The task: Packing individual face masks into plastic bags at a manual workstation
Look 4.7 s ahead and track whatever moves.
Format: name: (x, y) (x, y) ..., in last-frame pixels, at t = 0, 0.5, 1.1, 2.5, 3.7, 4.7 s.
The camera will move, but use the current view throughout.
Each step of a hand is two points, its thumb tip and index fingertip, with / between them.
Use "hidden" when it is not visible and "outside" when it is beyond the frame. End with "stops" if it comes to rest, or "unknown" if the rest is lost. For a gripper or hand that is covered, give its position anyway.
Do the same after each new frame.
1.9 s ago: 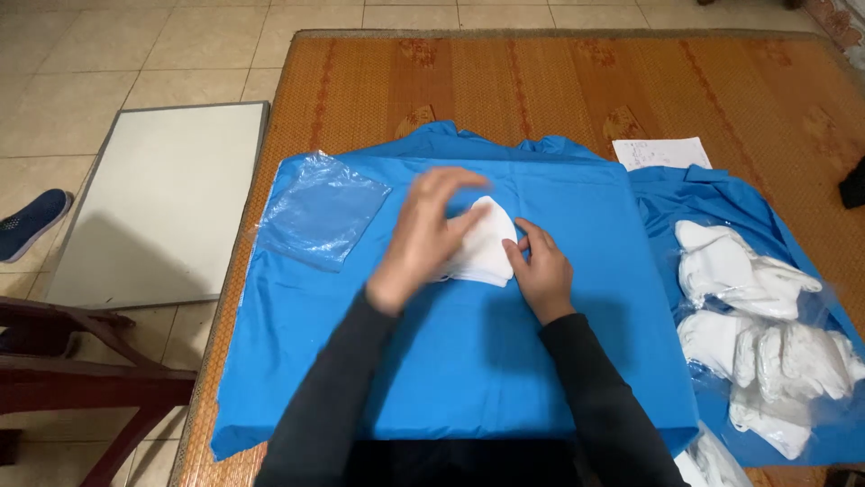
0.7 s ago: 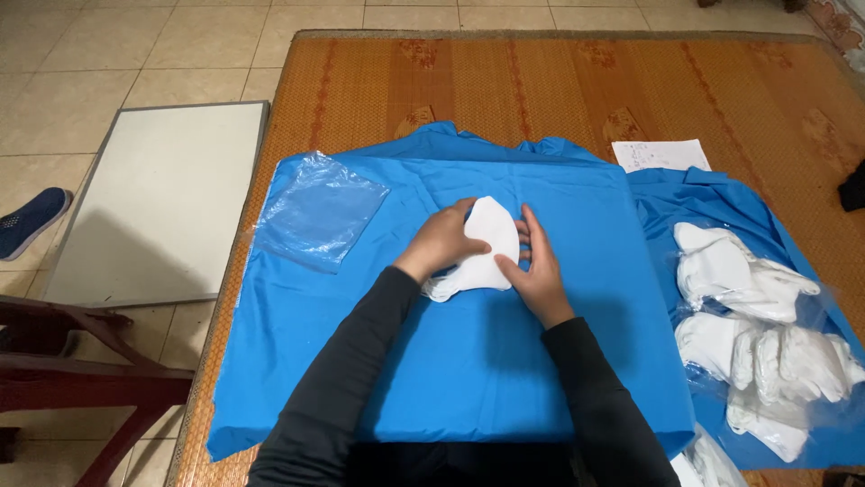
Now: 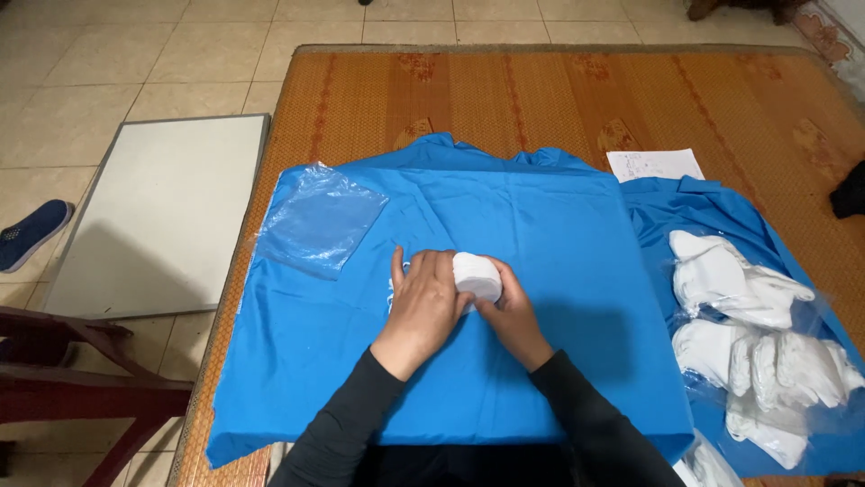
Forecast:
stack of white face masks: (470, 276) (473, 279) (475, 286) (445, 298) (435, 308) (435, 310)
clear plastic bag: (320, 221) (320, 221) (320, 221) (320, 221) (335, 209) (437, 235)
left hand: (468, 301)/(454, 261) (474, 311)/(459, 270) (475, 312)/(463, 279) (405, 331)/(407, 286) (317, 235)/(318, 229) (407, 257)/(402, 258)
right hand: (474, 296)/(479, 255) (484, 316)/(502, 250) (483, 317)/(501, 254) (473, 313)/(470, 287) (467, 322)/(471, 272) (472, 306)/(451, 286)

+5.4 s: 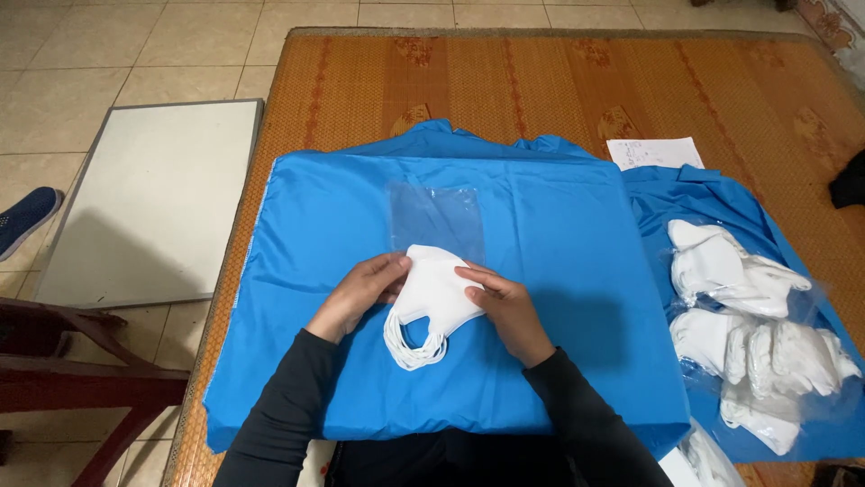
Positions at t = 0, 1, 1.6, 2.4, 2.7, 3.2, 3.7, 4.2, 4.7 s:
stack of white face masks: (432, 292) (436, 273) (423, 232) (415, 226) (417, 222) (417, 224) (421, 223) (423, 232) (429, 232)
clear plastic bag: (435, 225) (432, 223) (416, 231) (415, 237) (417, 235) (417, 236) (422, 236) (423, 244) (427, 247)
left hand: (408, 262)/(406, 254) (399, 277)/(401, 268) (407, 292)/(416, 269) (380, 296)/(372, 256) (428, 310)/(424, 288) (429, 296)/(419, 267) (430, 285)/(402, 246) (411, 305)/(390, 279) (400, 266)/(412, 232)
right hand: (465, 291)/(457, 270) (476, 272)/(432, 252) (443, 242)/(404, 215) (445, 262)/(424, 222) (451, 263)/(433, 223) (440, 269)/(426, 232) (441, 273)/(434, 233) (446, 290)/(442, 256) (435, 339)/(437, 307)

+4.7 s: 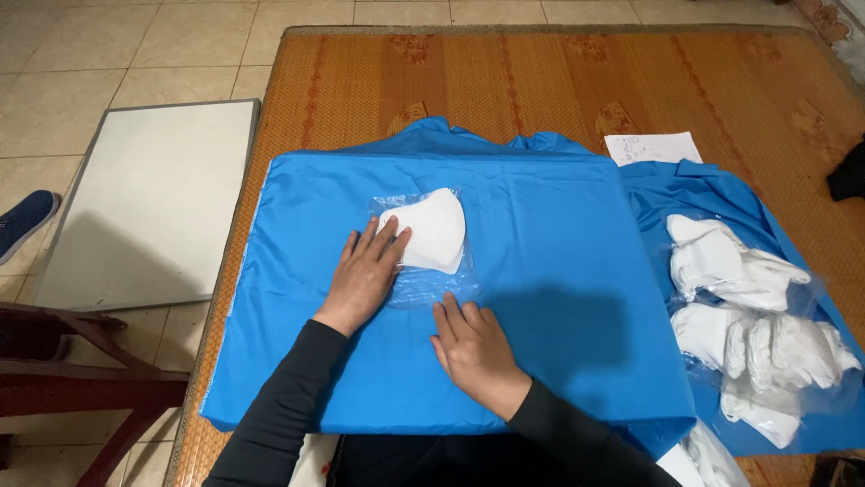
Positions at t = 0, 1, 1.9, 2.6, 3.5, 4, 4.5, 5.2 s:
stack of white face masks: (426, 231) (426, 232) (425, 232) (518, 322) (721, 439) stops
clear plastic bag: (424, 246) (423, 240) (423, 234) (510, 321) (723, 441) stops
stack of white face masks: (799, 350) (799, 350) (799, 350) (799, 350) (799, 350) (799, 350) (825, 310) (520, 274)
clear plastic bag: (799, 354) (799, 354) (799, 354) (799, 354) (799, 354) (799, 354) (825, 306) (519, 268)
left hand: (397, 265)/(408, 231) (403, 304)/(401, 281) (413, 250)/(381, 223) (495, 366)/(490, 316) (471, 382)/(481, 359) (459, 376)/(469, 360) (456, 379)/(465, 360) (458, 270)/(477, 258)
right hand: (433, 338)/(434, 306) (468, 272)/(462, 270) (461, 251)/(467, 255) (557, 334)/(554, 303) (764, 354)/(768, 347) (743, 331)/(750, 316) (770, 342)/(797, 326) (520, 354)/(512, 339)

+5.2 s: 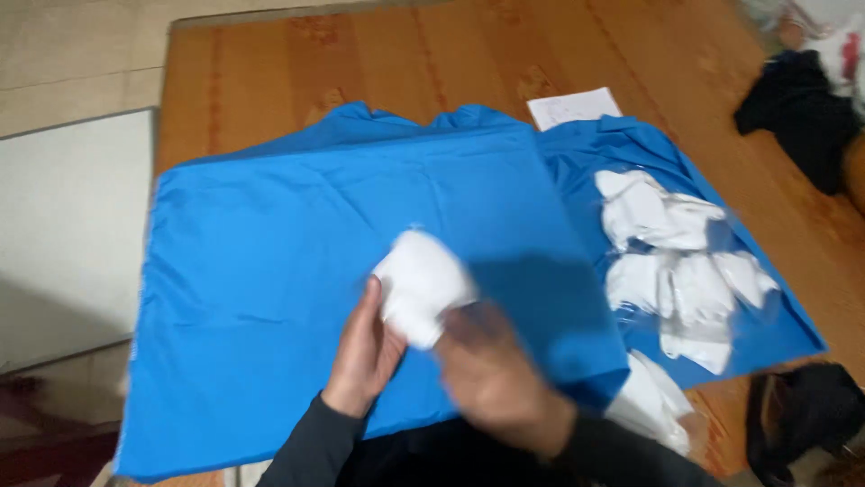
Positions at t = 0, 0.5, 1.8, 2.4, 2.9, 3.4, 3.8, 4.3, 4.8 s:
stack of white face masks: (424, 287) (361, 274) (470, 213) (487, 202) stops
clear plastic bag: (422, 281) (345, 260) (237, 234) (222, 224) (214, 229) stops
single white face mask: hidden hidden hidden hidden (510, 188) (377, 246) stops
left hand: (375, 282)/(397, 264) (339, 255)/(358, 227) (206, 188)/(140, 144) (268, 268)/(280, 230) (338, 266)/(349, 248) (324, 270)/(320, 226) (329, 262)/(332, 245) (327, 268)/(334, 254) (333, 259)/(325, 245)
right hand: (451, 358)/(442, 343) (425, 313)/(443, 249) (506, 205)/(522, 181) (524, 192)/(544, 173) (530, 197)/(541, 180) (421, 239)/(421, 222) (426, 234)/(420, 218) (424, 241)/(409, 237) (518, 200)/(526, 174)

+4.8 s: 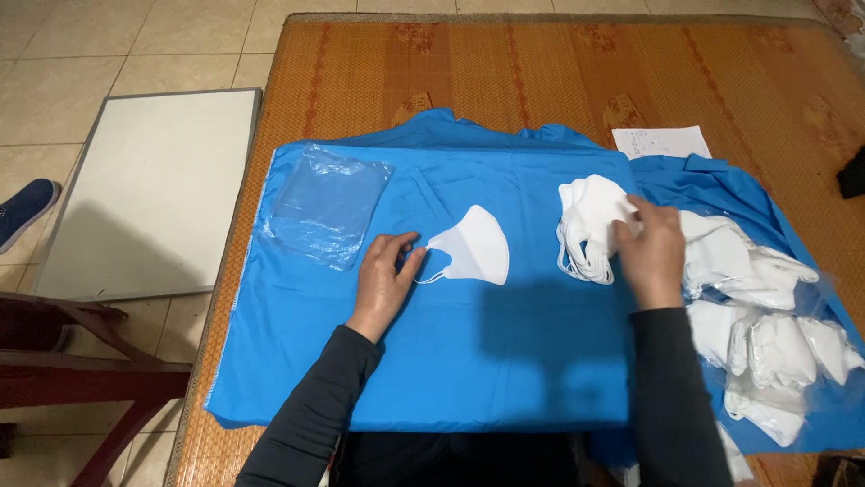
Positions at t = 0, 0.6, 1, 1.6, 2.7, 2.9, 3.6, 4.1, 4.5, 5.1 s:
single white face mask: hidden (605, 209) (602, 213) (494, 237) (475, 248) (475, 248) (475, 248) (475, 248) (475, 248) hidden
single white face mask: hidden hidden hidden hidden hidden hidden (607, 209) (604, 213) (545, 224) (478, 243)
left hand: (422, 252)/(416, 237) (416, 240)/(416, 232) (418, 242)/(416, 234) (433, 272)/(429, 221) (421, 259)/(421, 244) (424, 256)/(419, 240) (418, 245)/(414, 234) (420, 251)/(415, 236) (433, 259)/(431, 229) (421, 255)/(426, 237)
right hand: (616, 224)/(630, 199) (612, 234)/(644, 200) (620, 233)/(639, 199) (542, 240)/(534, 235) (508, 254)/(503, 243) (557, 236)/(555, 225) (612, 234)/(644, 199) (626, 228)/(637, 210) (578, 235)/(578, 226) (510, 254)/(513, 225)

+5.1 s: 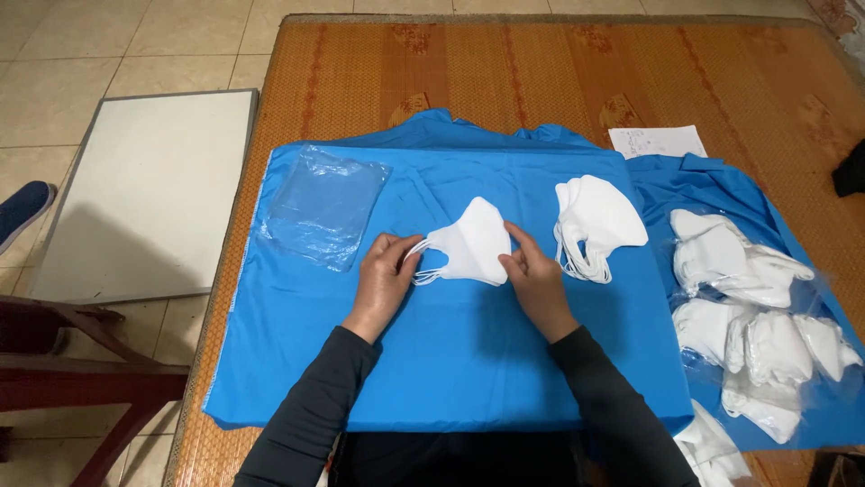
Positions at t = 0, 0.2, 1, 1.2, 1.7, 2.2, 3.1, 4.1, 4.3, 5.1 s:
single white face mask: hidden hidden hidden hidden (602, 209) (600, 212) (476, 241) (470, 246) stops
left hand: (417, 256)/(422, 237) (417, 262)/(421, 243) (416, 247)/(410, 234) (408, 241)/(407, 231) (405, 238)/(408, 231) (404, 239)/(408, 232) (416, 254)/(416, 230) (420, 256)/(415, 240) (414, 246)/(411, 234) (407, 241)/(411, 233)
right hand: (506, 254)/(509, 225) (501, 257)/(495, 233) (548, 235)/(552, 228) (609, 227)/(619, 204) (608, 235)/(638, 202) (625, 224)/(635, 213) (508, 254)/(512, 222) (504, 259)/(497, 236) (561, 235)/(563, 214) (606, 235)/(635, 200)

